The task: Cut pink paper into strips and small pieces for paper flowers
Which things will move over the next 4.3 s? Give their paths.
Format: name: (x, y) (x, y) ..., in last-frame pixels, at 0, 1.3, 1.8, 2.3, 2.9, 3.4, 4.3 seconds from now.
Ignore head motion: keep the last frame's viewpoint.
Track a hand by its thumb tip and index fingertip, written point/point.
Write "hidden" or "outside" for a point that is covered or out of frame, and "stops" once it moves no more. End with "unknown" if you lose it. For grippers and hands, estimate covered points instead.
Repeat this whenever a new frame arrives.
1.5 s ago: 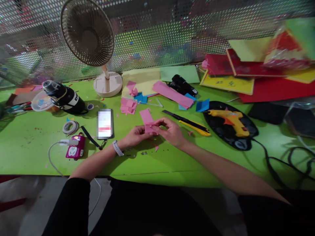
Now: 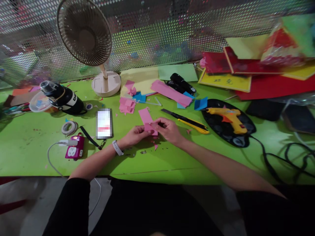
yellow and black utility knife: (188, 122) (188, 122) (188, 122) (188, 122) (188, 122) (188, 122) (182, 118)
left hand: (154, 132)/(156, 133) (151, 127)/(148, 135) (150, 129)/(148, 132) (149, 129)/(146, 132) (151, 133)/(150, 134) (147, 125)/(148, 122) (144, 122)/(144, 116)
right hand: (150, 126)/(151, 128) (149, 129)/(152, 133) (151, 131)/(151, 132) (156, 132)/(158, 134) (151, 130)/(154, 133) (160, 130)/(163, 133) (177, 120)/(176, 116)

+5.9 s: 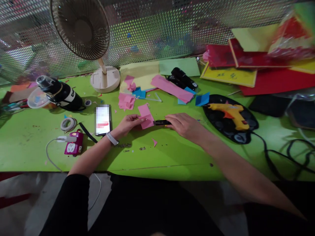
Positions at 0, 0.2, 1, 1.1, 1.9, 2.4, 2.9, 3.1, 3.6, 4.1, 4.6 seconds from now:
yellow and black utility knife: (164, 123) (162, 124) (160, 124) (161, 124) (165, 119) (172, 117) (180, 120) stops
short folded pink paper strip: (146, 116) (146, 116) (146, 116) (146, 115) (145, 114) (146, 117) (144, 110) (145, 113) (143, 111) (140, 118) (147, 122)
small pink paper square: hidden hidden hidden hidden hidden hidden (151, 119) (165, 103) (167, 105) stops
left hand: (146, 120)/(145, 120) (147, 121)/(145, 123) (146, 119)/(144, 122) (146, 119)/(144, 122) (144, 116)/(142, 120) (148, 123)/(147, 118) (147, 120)/(146, 111) (145, 119)/(145, 112) (136, 112)/(134, 107) (141, 113)/(140, 121) (150, 127)/(152, 125)
right hand: (167, 125)/(162, 120) (166, 126)/(161, 122) (168, 127)/(160, 123) (168, 127)/(159, 123) (172, 124)/(163, 119) (170, 120)/(167, 119) (153, 112)/(155, 114) (167, 98)/(170, 100) (148, 125)/(144, 122) (145, 126)/(139, 128) (148, 120)/(149, 121)

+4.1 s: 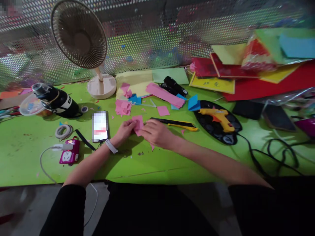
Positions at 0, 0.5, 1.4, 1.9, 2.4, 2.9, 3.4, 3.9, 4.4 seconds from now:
short folded pink paper strip: (138, 125) (145, 128) stops
left hand: (139, 119)/(138, 127) (149, 133)/(149, 131) (149, 133)/(150, 133) (148, 130)/(148, 130) (146, 128)/(145, 130) (145, 127)/(143, 129) (144, 126)/(143, 127) (144, 126)/(144, 127) (149, 135)/(147, 133)
right hand: (143, 132)/(137, 134) (146, 126)/(147, 127) (146, 127)/(141, 124) (147, 124)/(150, 128) stops

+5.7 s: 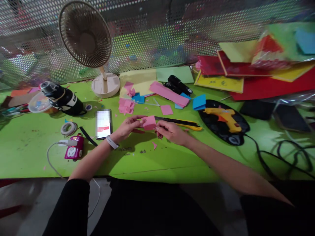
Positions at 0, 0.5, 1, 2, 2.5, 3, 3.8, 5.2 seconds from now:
yellow and black utility knife: (181, 123) (174, 120) (175, 119) (167, 122) (163, 126) (161, 127) (155, 138) (159, 138)
short folded pink paper strip: (149, 123) (145, 119) (143, 118) (144, 121) (146, 123) (147, 123) (147, 121) (165, 111)
left hand: (145, 122)/(146, 120) (143, 120)/(140, 122) (141, 118)/(138, 121) (142, 120)/(138, 123) (145, 123)/(141, 125) (144, 122)/(141, 124) (146, 119)/(142, 123) (154, 132)/(153, 132)
right hand: (154, 129)/(157, 133) (166, 123)/(167, 122) (172, 122)/(171, 120) (172, 127)/(164, 122) (167, 130)/(161, 126) (167, 131)/(160, 127) (159, 141)/(153, 138) (168, 96)/(169, 96)

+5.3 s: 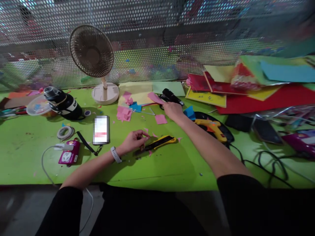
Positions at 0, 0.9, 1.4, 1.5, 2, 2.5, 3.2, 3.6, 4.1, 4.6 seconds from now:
long pink paper strip: (157, 100) (138, 120) (140, 137) (140, 136) (141, 130) (143, 133) (145, 136) (146, 137) stops
left hand: (150, 139)/(149, 139) (143, 126)/(144, 127) (139, 128)/(140, 131) (140, 129)/(140, 131) (137, 129)/(144, 131) (143, 134)/(146, 138) (146, 135)/(144, 145) (141, 132)/(142, 134) (142, 133)/(142, 136) (143, 133)/(142, 138)
right hand: (165, 106)/(165, 106) (143, 131)/(140, 131) (149, 138)/(140, 138) (146, 143)/(140, 144) (142, 131)/(146, 136) (148, 127)/(151, 126) (146, 128)/(149, 133) (146, 129)/(149, 135) stops

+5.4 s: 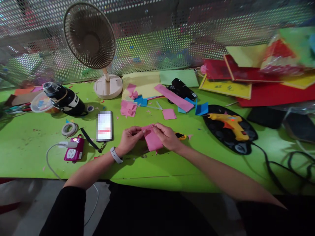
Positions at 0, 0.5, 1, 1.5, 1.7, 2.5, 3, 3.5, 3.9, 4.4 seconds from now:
long pink paper strip: (153, 139) (152, 139) (153, 140) (151, 139) (149, 131) (142, 121) (145, 121) (143, 127) (146, 126) (146, 127)
left hand: (147, 132)/(145, 132) (147, 131)/(146, 135) (148, 134)/(146, 133) (148, 132)/(146, 133) (144, 128)/(143, 129) (152, 137)/(150, 138) (150, 139)/(148, 140) (150, 144)/(148, 144) (154, 143)/(152, 144) (145, 122)/(142, 119)
right hand: (150, 128)/(150, 133) (151, 128)/(149, 132) (151, 128)/(149, 132) (148, 131)/(149, 134) (145, 137)/(147, 138) (147, 131)/(150, 139) (151, 137)/(156, 141) (155, 139)/(158, 144) (150, 137)/(158, 144) (152, 141)/(155, 144)

